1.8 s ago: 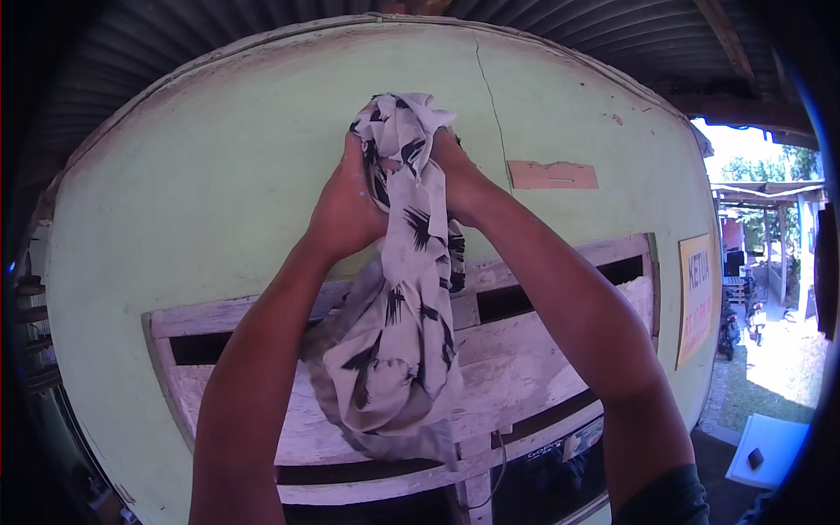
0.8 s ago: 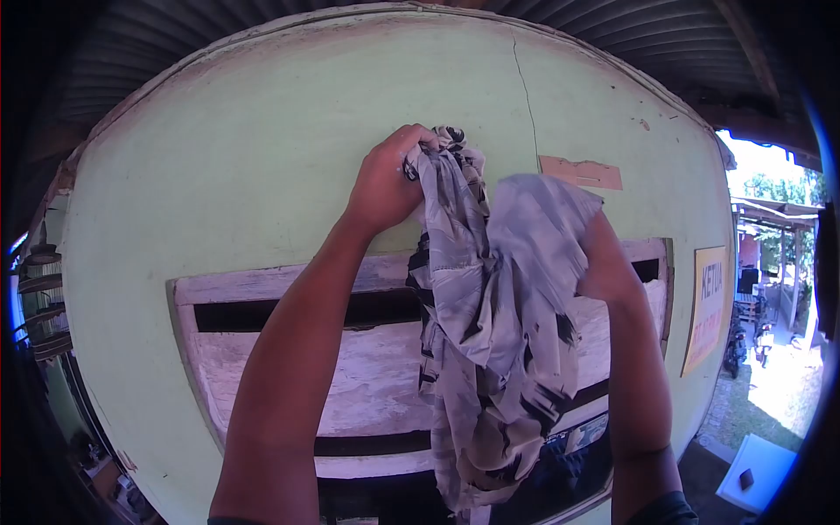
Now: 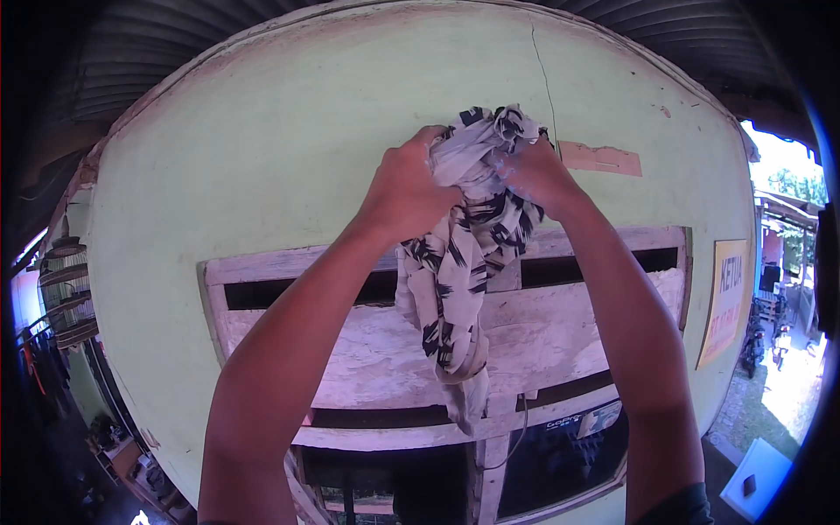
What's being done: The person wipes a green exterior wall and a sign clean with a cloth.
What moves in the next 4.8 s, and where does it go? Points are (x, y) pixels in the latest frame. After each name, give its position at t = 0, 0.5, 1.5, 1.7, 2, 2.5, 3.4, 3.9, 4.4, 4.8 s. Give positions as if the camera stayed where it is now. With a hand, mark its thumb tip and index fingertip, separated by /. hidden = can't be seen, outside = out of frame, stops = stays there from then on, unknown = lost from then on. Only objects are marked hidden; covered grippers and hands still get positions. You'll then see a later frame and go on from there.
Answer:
white cloth with black pattern: (466, 217) (449, 216) (374, 194) (384, 221) (509, 158) (377, 238) (345, 228) (472, 178) (227, 215) (372, 169)
left hand: (452, 192)/(440, 136) (419, 169)/(409, 151) (321, 214)/(305, 165) (315, 215)/(304, 166) (317, 213)/(304, 167) (315, 219)/(305, 170) (373, 233)/(303, 144) (481, 201)/(508, 145) (230, 200)/(198, 178) (387, 175)/(367, 119)
right hand: (484, 152)/(494, 144) (607, 124)/(591, 115) (367, 183)/(369, 137) (395, 214)/(368, 185) (515, 159)/(526, 121) (389, 252)/(353, 214) (322, 149)/(325, 140) (516, 143)/(523, 102) stops

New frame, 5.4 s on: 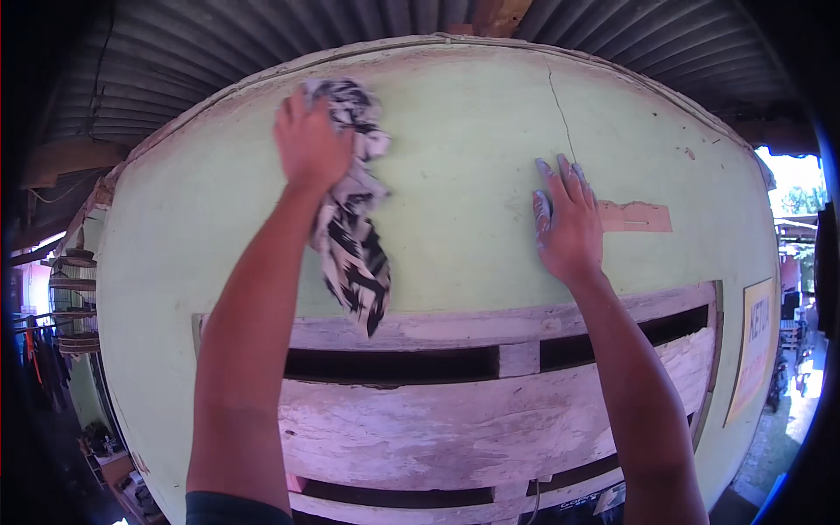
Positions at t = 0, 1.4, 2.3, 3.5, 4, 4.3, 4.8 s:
white cloth with black pattern: (349, 177) (321, 112) (502, 116) (334, 129) (323, 219) (226, 223) (171, 255)
left hand: (343, 130)/(321, 99) (308, 83)/(292, 81) (487, 88)/(482, 82) (343, 135)/(334, 102) (316, 249)/(307, 205) (230, 244)/(206, 217) (176, 256)/(157, 244)
right hand: (545, 198)/(546, 162) (542, 198)/(553, 161) (548, 205)/(554, 168) (440, 158)/(457, 121) (446, 158)/(455, 121) stops

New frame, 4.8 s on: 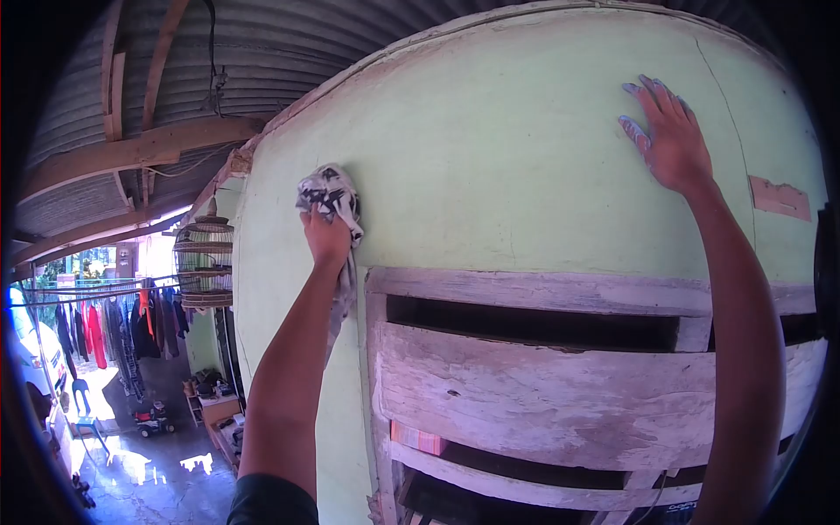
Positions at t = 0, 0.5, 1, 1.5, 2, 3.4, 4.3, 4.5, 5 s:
white cloth with black pattern: (332, 210) (594, 178) (425, 173) (336, 244) (399, 227) (454, 174) (723, 165) (743, 154) (491, 58)
left hand: (339, 210)/(315, 200) (602, 210)/(620, 154) (424, 191)/(417, 151) (343, 256)/(320, 233) (403, 254)/(387, 220) (472, 189)/(450, 156) (637, 177)/(635, 139) (642, 184)/(636, 146) (621, 179)/(585, 122)

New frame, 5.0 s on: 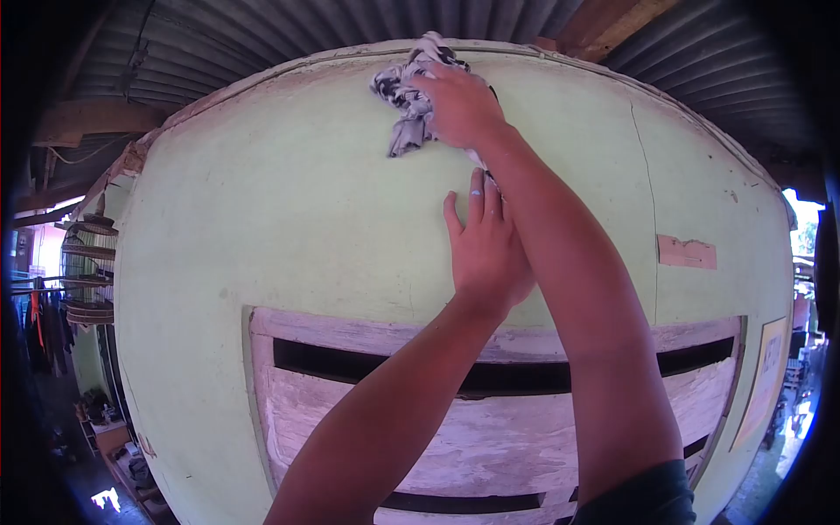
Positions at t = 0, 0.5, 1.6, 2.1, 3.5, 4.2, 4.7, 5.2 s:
white cloth with black pattern: (420, 92) (603, 99) (552, 86) (537, 114) (549, 236) (481, 248) (544, 284) (344, 495)
left hand: (531, 236)/(506, 177) (451, 191)/(424, 143) (447, 200)/(425, 155) (441, 196)/(434, 148) (463, 257)/(462, 202) (428, 331)/(432, 260) (427, 347)/(423, 286) (384, 509)/(360, 448)
right hand: (431, 115)/(410, 80) (603, 98)/(601, 74) (532, 79)/(544, 51) (552, 100)/(554, 65) (550, 263)/(550, 190) (478, 277)/(476, 204) (558, 293)/(560, 245) (377, 498)/(345, 453)

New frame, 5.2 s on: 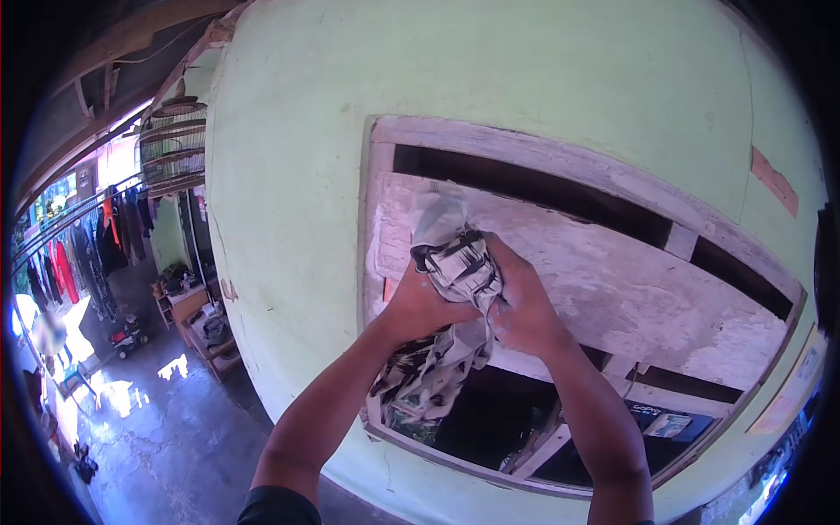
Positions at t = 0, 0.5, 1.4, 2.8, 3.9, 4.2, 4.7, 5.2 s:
white cloth with black pattern: (449, 289) (321, 258) (349, 227) (337, 387) hidden hidden (341, 404) (341, 399)
left hand: (481, 313)/(472, 244) (325, 253)/(291, 237) (359, 222)/(325, 193) (356, 390)/(343, 371) unknown
right hand: (482, 294)/(465, 237) (473, 257)/(473, 210) (426, 325)/(430, 298) (337, 406)/(354, 387) (352, 413)/(353, 395) (355, 413)/(356, 398) (337, 429)/(349, 413) (336, 410)/(347, 402)

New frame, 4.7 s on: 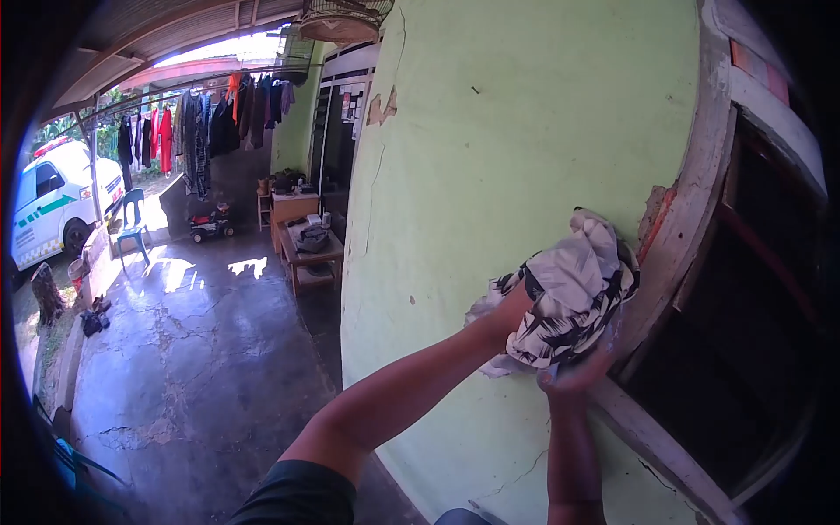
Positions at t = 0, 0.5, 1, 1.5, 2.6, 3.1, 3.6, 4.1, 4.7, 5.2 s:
white cloth with black pattern: (567, 295) (546, 300) (563, 307) (522, 297) (456, 187) (491, 238) (428, 236) (415, 423) outside outside
left hand: (568, 314)/(578, 268) (546, 304)/(551, 269) (561, 324)/(564, 255) (531, 298)/(539, 272) (468, 178)/(469, 156) (476, 232)/(488, 197) (444, 243)/(450, 212) (434, 396)/(448, 410) outside outside
right hand: (547, 350)/(602, 308) (565, 299)/(611, 274) (595, 303)/(628, 298) (501, 297)/(557, 275) (496, 290)/(508, 262) (480, 284)/(512, 258) (462, 320)/(486, 282) (435, 455)/(466, 441) outside unknown

